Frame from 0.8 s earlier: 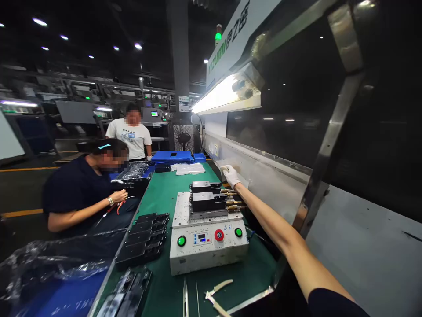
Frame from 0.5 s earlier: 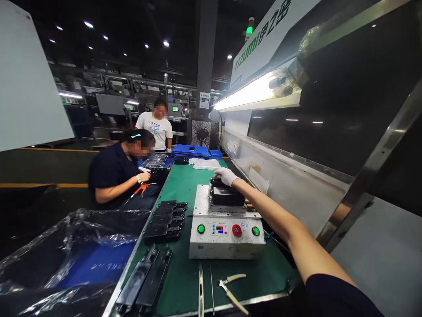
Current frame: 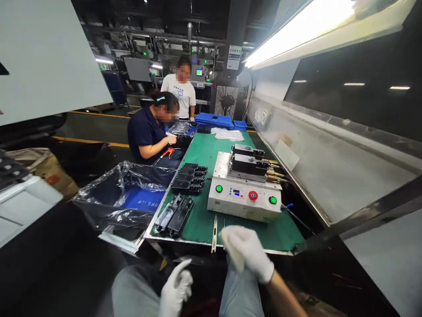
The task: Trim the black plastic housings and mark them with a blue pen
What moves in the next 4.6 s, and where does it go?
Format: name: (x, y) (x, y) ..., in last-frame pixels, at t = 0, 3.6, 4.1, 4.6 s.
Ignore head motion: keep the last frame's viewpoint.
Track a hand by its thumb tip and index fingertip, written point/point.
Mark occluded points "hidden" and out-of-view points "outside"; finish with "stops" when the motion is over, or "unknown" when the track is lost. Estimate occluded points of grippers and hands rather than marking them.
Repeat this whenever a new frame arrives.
cream-handled trimming knife: (215, 233) (202, 295) (213, 262) (215, 283)
cream half-moon scraper: (233, 250) (271, 238) stops
right hand: (223, 246)/(219, 254) (197, 285)/(197, 313) (209, 262)/(208, 279) (208, 282)/(220, 293)

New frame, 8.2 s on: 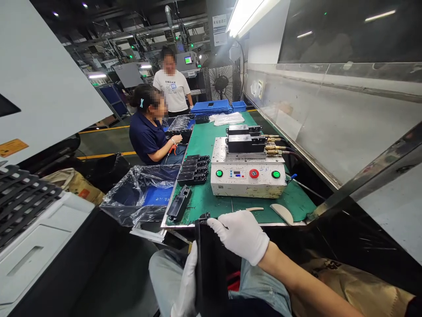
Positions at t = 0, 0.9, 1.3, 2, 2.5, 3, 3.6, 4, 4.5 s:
black plastic housing: (211, 264) (205, 243) (206, 243) (209, 243) (214, 249) (206, 227) (200, 207) stops
black plastic housing: (179, 203) (179, 203) (179, 203) (179, 203) (179, 203) (179, 203) (183, 200) (178, 198) (156, 228)
cream-handled trimming knife: (222, 227) (221, 267) (228, 270) (220, 255) (221, 238) (230, 221) (231, 247) (221, 251) (203, 259)
left hand: (196, 241)/(203, 233) (195, 226)/(202, 224) unknown
right hand: (209, 221)/(224, 234) (213, 264)/(229, 271) (219, 266)/(234, 277) (211, 251)/(230, 261) (215, 233)/(233, 244) (228, 217)/(233, 231) (226, 222)/(221, 236) unknown

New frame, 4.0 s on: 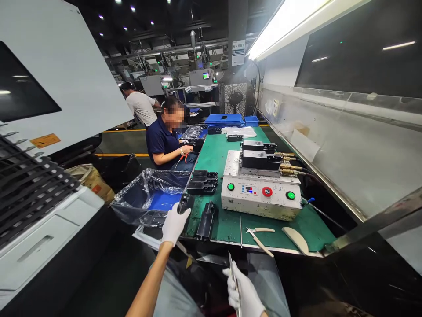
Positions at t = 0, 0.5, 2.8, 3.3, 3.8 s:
black plastic housing: (184, 206) (162, 235) (196, 279) (197, 278) (192, 273)
cream-handled trimming knife: (224, 272) (205, 277) (205, 254) (205, 253) (208, 255)
left hand: (187, 206)/(183, 203) (144, 241)/(159, 222) (187, 261)/(192, 269) (187, 261)/(192, 278) (189, 266)/(183, 262)

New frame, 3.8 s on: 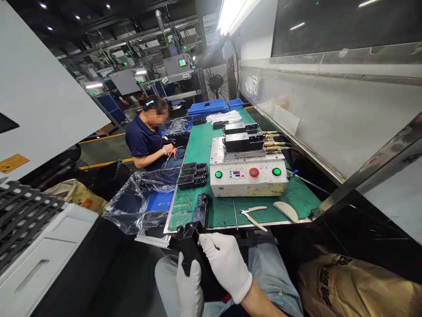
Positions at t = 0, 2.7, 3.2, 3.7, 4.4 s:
black plastic housing: (196, 262) hidden hidden (216, 255) (230, 263)
cream-handled trimming knife: (208, 242) (231, 223) (231, 216) stops
blue pen: (295, 173) (295, 173) (295, 173) (305, 187) (254, 222)
right hand: (203, 236)/(203, 257) (234, 220)/(237, 230) unknown

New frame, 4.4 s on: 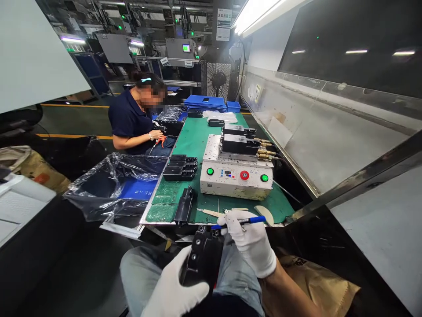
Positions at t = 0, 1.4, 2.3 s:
black plastic housing: (204, 258) (201, 254) (181, 232)
blue pen: (241, 222) (223, 247) (201, 306)
left hand: (201, 287)/(204, 253) (208, 269)/(206, 247) (184, 216)/(181, 212)
right hand: (225, 211)/(217, 225) (206, 239)/(203, 249) (194, 293)/(182, 287)

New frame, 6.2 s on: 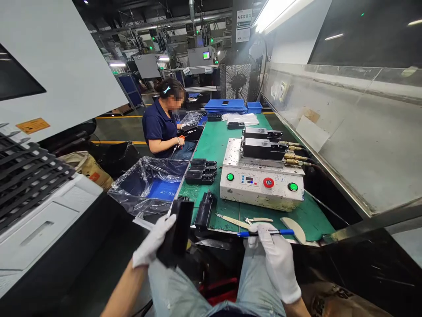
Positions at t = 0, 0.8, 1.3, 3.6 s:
black plastic housing: (205, 210) (205, 210) (199, 213) (167, 233)
blue pen: (266, 232) (279, 264) (240, 271) hidden
right hand: (260, 229)/(250, 232) (273, 254)/(263, 259) (228, 263)/(219, 252) unknown

